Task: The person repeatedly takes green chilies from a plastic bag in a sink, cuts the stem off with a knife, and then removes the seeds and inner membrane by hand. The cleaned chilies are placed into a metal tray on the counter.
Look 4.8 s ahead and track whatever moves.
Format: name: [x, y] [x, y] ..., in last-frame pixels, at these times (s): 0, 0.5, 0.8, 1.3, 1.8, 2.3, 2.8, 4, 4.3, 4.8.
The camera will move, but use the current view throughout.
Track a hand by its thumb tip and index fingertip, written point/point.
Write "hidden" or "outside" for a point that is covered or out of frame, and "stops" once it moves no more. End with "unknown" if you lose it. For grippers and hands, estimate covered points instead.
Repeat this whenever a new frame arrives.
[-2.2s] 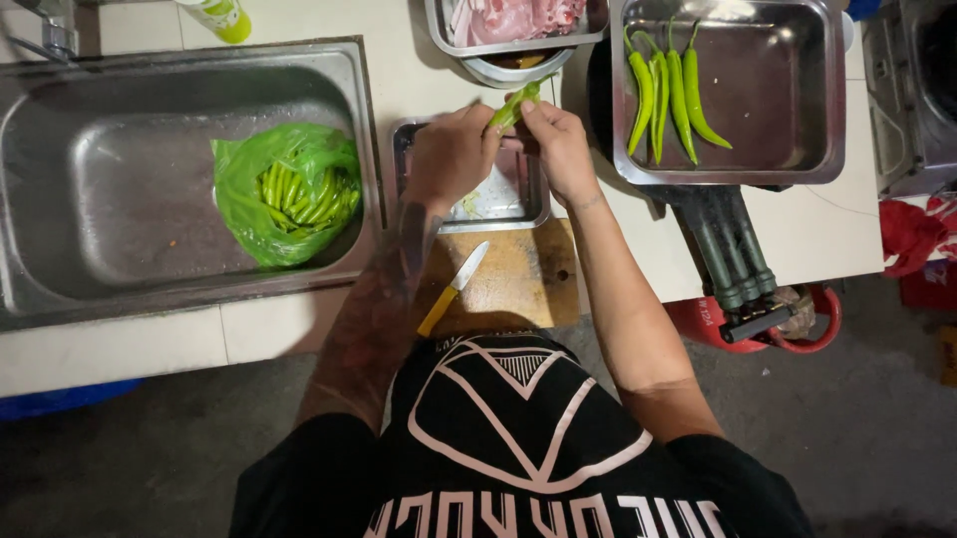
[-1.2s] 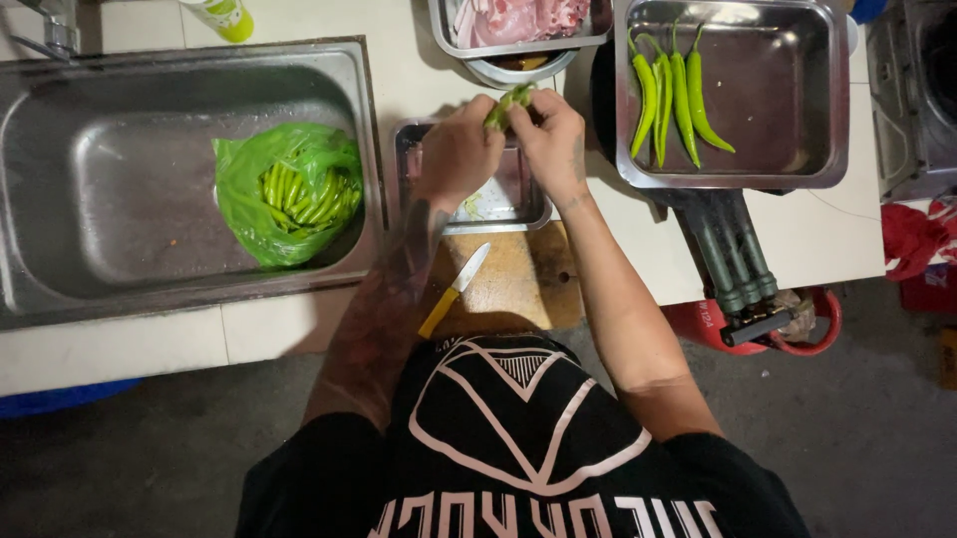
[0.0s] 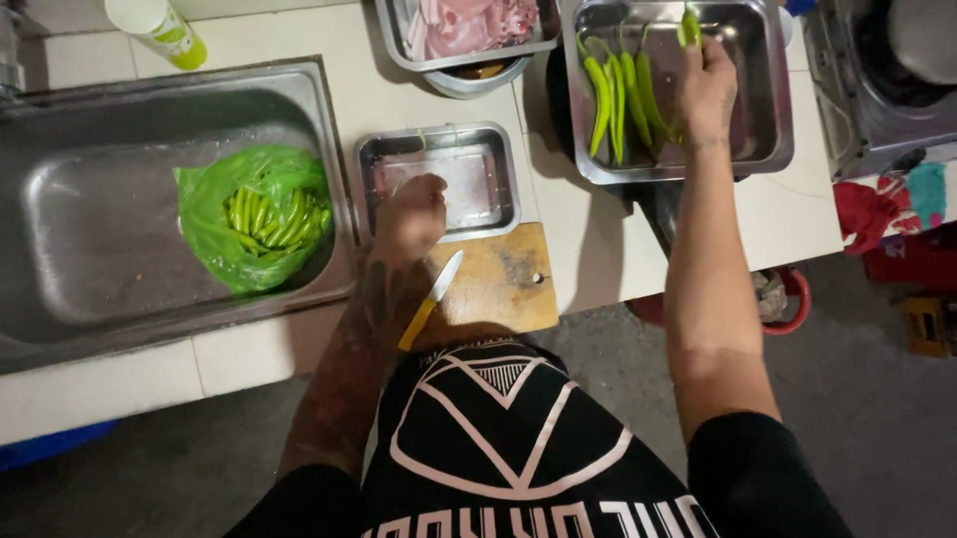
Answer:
long green chili: [691, 36] [628, 88] [625, 109] stops
long green chili: hidden hidden hidden hidden hidden [229, 192] [192, 213] [406, 161] [448, 185] [472, 224]
left hand: [437, 195]/[444, 184] [452, 177]/[438, 180] [405, 202]/[412, 190] [304, 229]/[290, 216] [310, 230]/[298, 226] [257, 216]/[242, 216] [227, 209]/[214, 203] [324, 198]/[322, 173] [320, 164]/[307, 162] [281, 216]/[256, 202]
right hand: [691, 45]/[683, 36] [642, 71]/[651, 64] [525, 128]/[523, 127] [438, 208]/[433, 198] [423, 245]/[424, 238] [395, 222]/[394, 215] [402, 254]/[403, 254] [395, 154]/[383, 145] [440, 177]/[433, 177] [470, 210]/[460, 207]

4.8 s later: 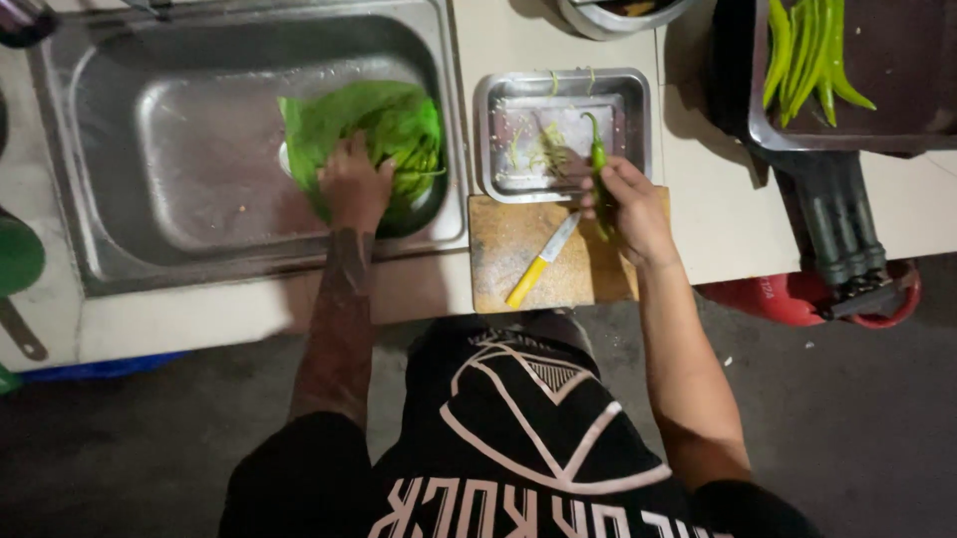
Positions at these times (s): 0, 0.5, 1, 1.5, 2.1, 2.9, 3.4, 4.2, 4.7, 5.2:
long green chili: [601, 187] [615, 179] [623, 183] [614, 203] [615, 214] stops
yellow-handled knife: [543, 259] [523, 262] [503, 232] [570, 191] [609, 185] [612, 179] [618, 183] [629, 191] [611, 184] [609, 182]
left hand: [392, 161]/[370, 145] [515, 277]/[509, 265] [494, 245]/[491, 230] [564, 197]/[564, 189] [588, 178]/[597, 177] [592, 176]/[603, 172] [606, 180]/[604, 178] [614, 183]/[610, 187] [599, 177]/[595, 181] [597, 173]/[594, 177]
right hand: [602, 171]/[589, 167] [638, 158]/[623, 147] [644, 165]/[624, 144] [631, 181]/[613, 167] [633, 189]/[616, 174] [642, 182]/[622, 175] [636, 190]/[616, 176] [632, 192]/[617, 177] stops

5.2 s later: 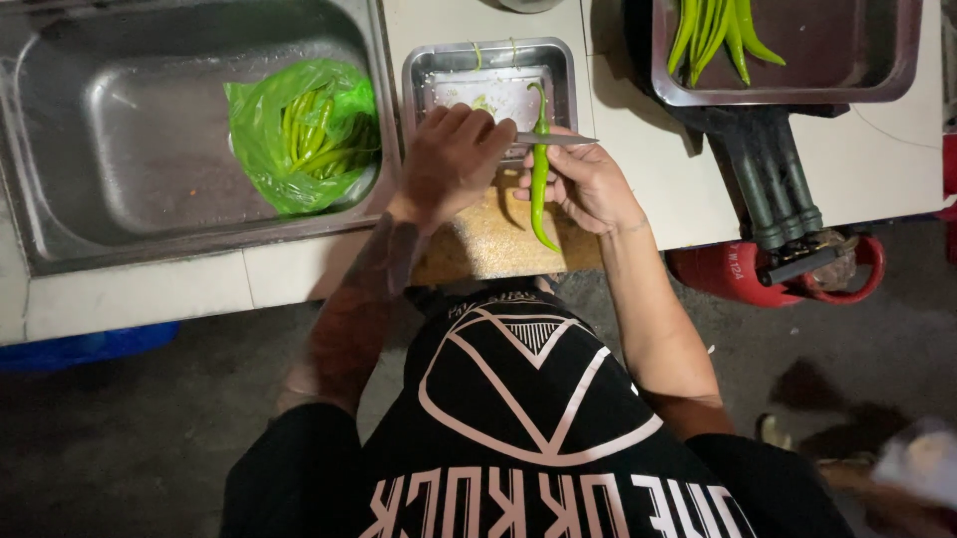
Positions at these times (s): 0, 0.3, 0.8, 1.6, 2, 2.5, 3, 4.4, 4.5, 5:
long green chili: [538, 176] [537, 173] [535, 171] [534, 171] [534, 173] [535, 178] [550, 138] [548, 121] stops
yellow-handled knife: [513, 138] [515, 137] [516, 139] [513, 137] [513, 139] [509, 137] [515, 172] [523, 171] stops
left hand: [505, 130]/[505, 136] [507, 130]/[508, 138] [512, 136]/[509, 139] [501, 133]/[508, 135] [500, 132]/[510, 134] [495, 132]/[508, 132] [504, 195]/[527, 141] [519, 192]/[535, 129] [520, 190]/[534, 130] [518, 194]/[534, 140]
right hand: [547, 149]/[532, 138] [544, 147]/[528, 134] [537, 148]/[522, 130] [535, 146]/[524, 127] [533, 148]/[519, 131] [543, 152]/[526, 136] [572, 116]/[561, 98] [560, 112]/[546, 90] [562, 109]/[549, 86] [572, 101]/[558, 78]

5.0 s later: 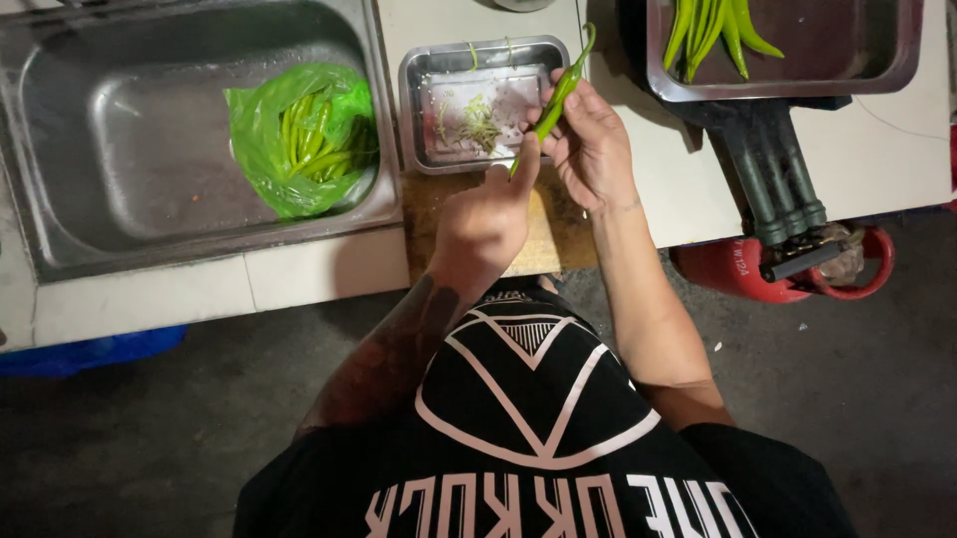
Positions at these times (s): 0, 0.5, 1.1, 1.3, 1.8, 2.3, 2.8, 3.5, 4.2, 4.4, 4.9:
long green chili: [549, 117] [550, 113] [552, 112] [552, 114] [551, 116] [551, 113] [566, 110] [580, 86] [538, 130] [533, 120] [515, 116]
yellow-handled knife: [519, 176] [514, 181] [510, 190] [511, 194] [508, 200] [504, 198] [516, 194] [512, 211] [475, 215] stops
left hand: [516, 193]/[530, 139] [512, 201]/[524, 148] [509, 198]/[519, 159] [505, 211]/[518, 164] [505, 214]/[513, 171] [506, 215]/[510, 167] [510, 213]/[521, 163] [503, 239]/[515, 198] [521, 107]/[514, 91] [522, 110]/[521, 113] [507, 107]/[506, 114]
right hand: [567, 99]/[554, 76] [564, 99]/[550, 77] [566, 93]/[556, 72] [566, 92]/[557, 69] [568, 93]/[559, 69] [571, 92]/[559, 70] [591, 80]/[568, 82] [621, 48]/[596, 42] [535, 111]/[536, 96] [535, 117]/[530, 103] [511, 122]/[511, 92]

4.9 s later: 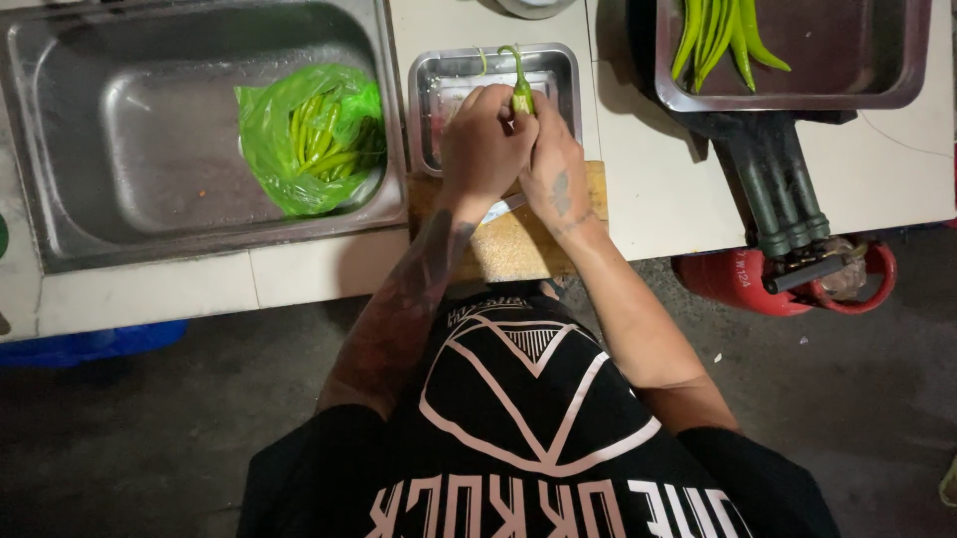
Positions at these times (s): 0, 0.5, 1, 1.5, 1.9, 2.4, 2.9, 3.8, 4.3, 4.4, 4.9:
long green chili: [523, 120] [509, 111] [498, 116] [503, 113] [503, 112] [506, 109] [518, 95] [521, 81] [520, 85] [518, 79] [515, 71]
left hand: [516, 110]/[514, 118] [495, 95]/[504, 81] [494, 79]/[504, 64] [499, 76]/[512, 76] [504, 70]/[518, 70] [501, 68]/[511, 66] [507, 57]/[518, 42] [511, 74]/[512, 44] [509, 89]/[509, 68] [509, 85]/[510, 56] [512, 72]/[502, 76]
right hand: [519, 125]/[520, 96] [511, 104]/[513, 92] [501, 101]/[502, 90] [519, 104]/[507, 89] [514, 92]/[508, 91] [514, 89]/[510, 68] [513, 78]/[507, 82] [513, 77]/[514, 72] [529, 60]/[512, 62] [523, 57]/[503, 50] [524, 33]/[503, 43]

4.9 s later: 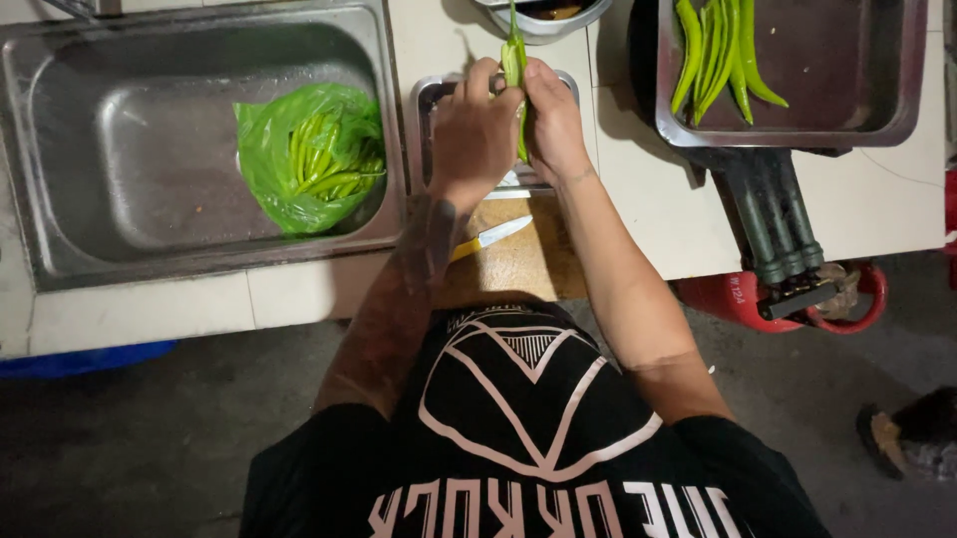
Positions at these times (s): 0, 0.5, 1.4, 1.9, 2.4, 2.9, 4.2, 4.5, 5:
long green chili: [519, 99] [531, 91] [522, 110] [512, 108] [518, 102] [525, 87] [529, 76] stops
left hand: [517, 100]/[507, 103] [496, 139]/[504, 137] [517, 76]/[514, 71] [495, 68]/[504, 63] [510, 83]/[514, 65] [507, 119]/[515, 98] [526, 136]/[517, 103] [518, 129]/[507, 118] [509, 133]/[502, 124]
right hand: [529, 63]/[508, 71] [547, 53]/[531, 54] [531, 82]/[519, 69] [514, 98]/[510, 61] [519, 92]/[513, 63] [527, 74]/[520, 55] [543, 43]/[539, 44] stops

